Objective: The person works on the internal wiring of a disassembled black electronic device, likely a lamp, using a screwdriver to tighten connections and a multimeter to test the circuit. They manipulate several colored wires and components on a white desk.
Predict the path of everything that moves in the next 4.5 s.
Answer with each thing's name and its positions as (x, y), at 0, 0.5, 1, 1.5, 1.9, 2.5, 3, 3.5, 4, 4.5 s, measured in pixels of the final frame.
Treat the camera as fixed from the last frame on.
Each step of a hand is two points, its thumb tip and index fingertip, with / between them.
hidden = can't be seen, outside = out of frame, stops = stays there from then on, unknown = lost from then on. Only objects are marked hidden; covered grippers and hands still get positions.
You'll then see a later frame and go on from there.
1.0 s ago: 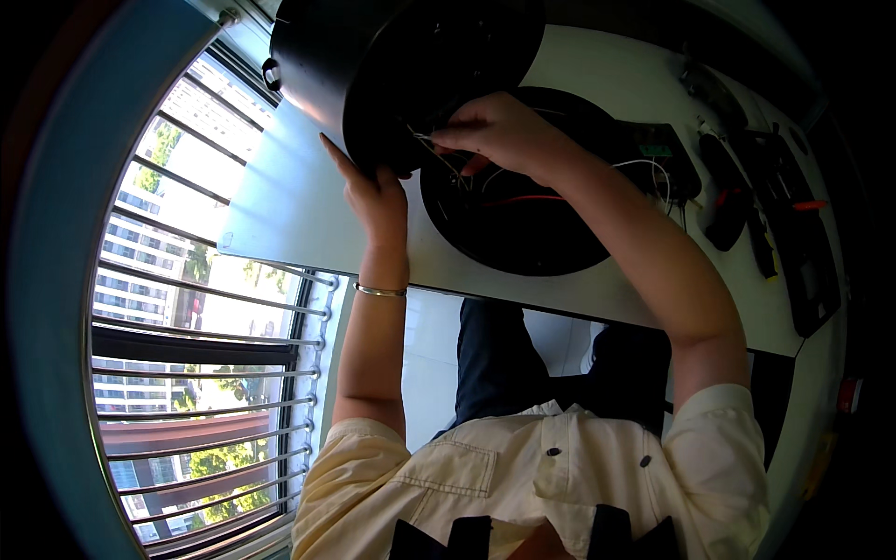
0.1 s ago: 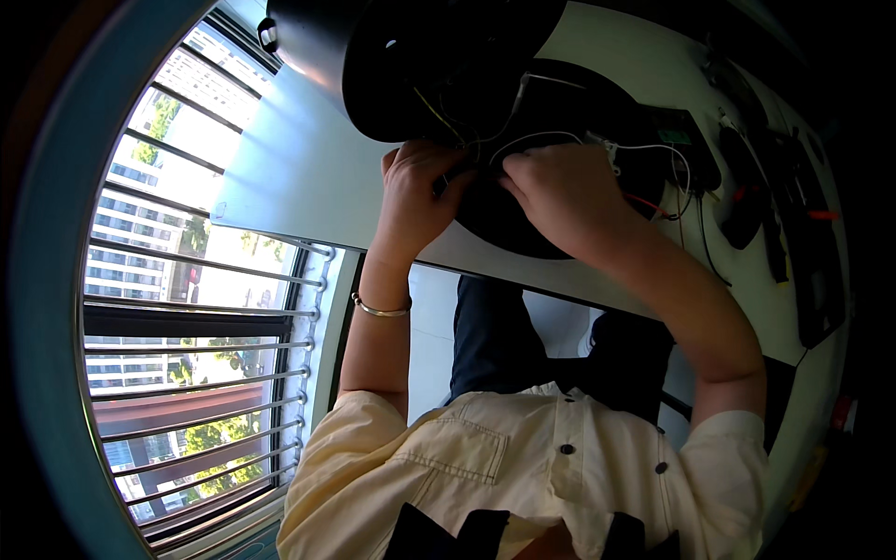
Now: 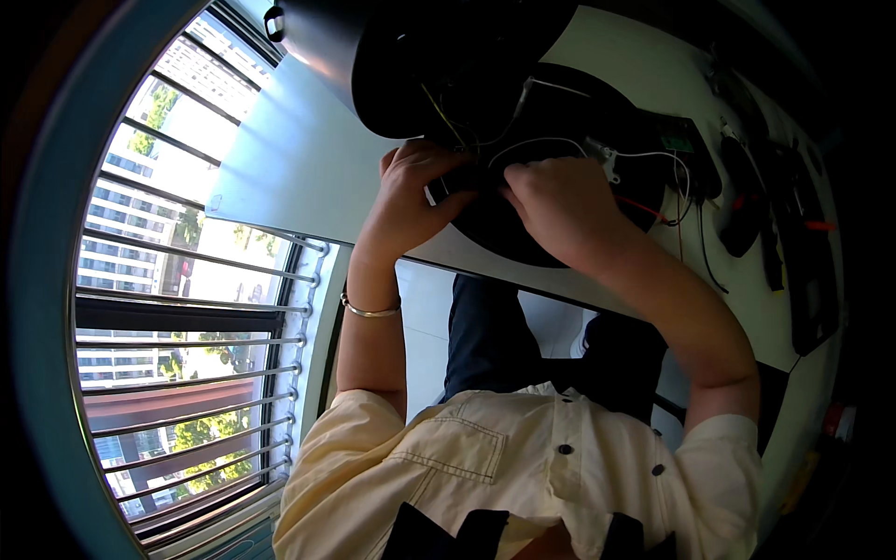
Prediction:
right hand: (527, 191)/(528, 196) (522, 204)/(525, 204) (517, 204)/(523, 204) (519, 205)/(521, 206) (500, 200)/(505, 203) (506, 216)/(504, 202) (502, 202)/(504, 200) (494, 199)/(497, 199) (499, 196)/(502, 188) (489, 202)/(491, 211)

